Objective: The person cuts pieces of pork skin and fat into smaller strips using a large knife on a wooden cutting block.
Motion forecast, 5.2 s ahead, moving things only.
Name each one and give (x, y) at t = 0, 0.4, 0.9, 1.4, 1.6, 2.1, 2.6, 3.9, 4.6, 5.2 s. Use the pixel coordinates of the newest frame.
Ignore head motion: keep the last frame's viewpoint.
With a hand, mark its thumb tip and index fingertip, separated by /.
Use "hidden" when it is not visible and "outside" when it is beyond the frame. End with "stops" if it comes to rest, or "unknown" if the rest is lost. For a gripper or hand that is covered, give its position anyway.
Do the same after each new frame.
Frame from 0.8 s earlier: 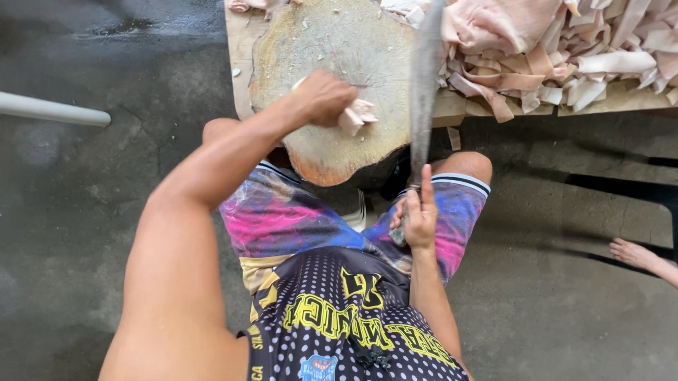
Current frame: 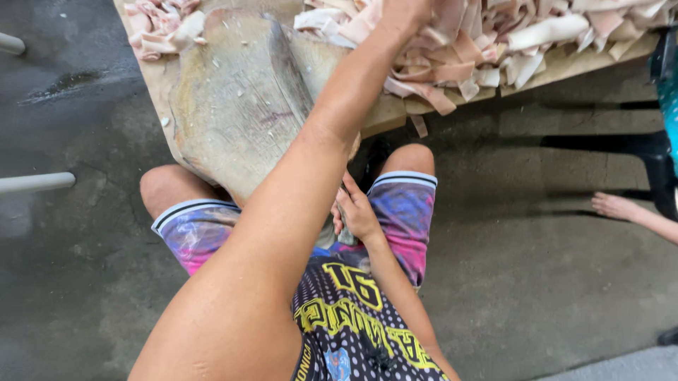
large knife: (298, 93) (307, 125) (301, 123) (255, 133) (281, 127) (265, 117) (284, 147) (261, 123) (276, 121) (269, 131)
slab of pork skin and fat: hidden hidden (241, 168) (254, 156) (258, 153) (250, 144) (254, 158) (192, 175) (253, 143) (254, 141)
right hand: (336, 190)/(338, 163) (337, 198)/(343, 164) (336, 210)/(338, 180) (303, 214)/(298, 186) (323, 243)/(322, 217) (317, 197)/(311, 173) (299, 249)/(297, 237) (314, 208)/(309, 181) (318, 201)/(316, 171) (308, 210)/(305, 183)

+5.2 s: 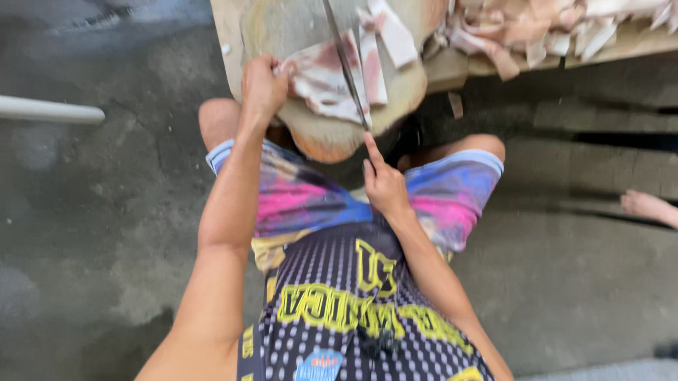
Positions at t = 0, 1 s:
large knife: (346, 66) (338, 54)
slab of pork skin and fat: (323, 78) (296, 72)
left hand: (291, 71)/(282, 70) (259, 66)/(259, 52)

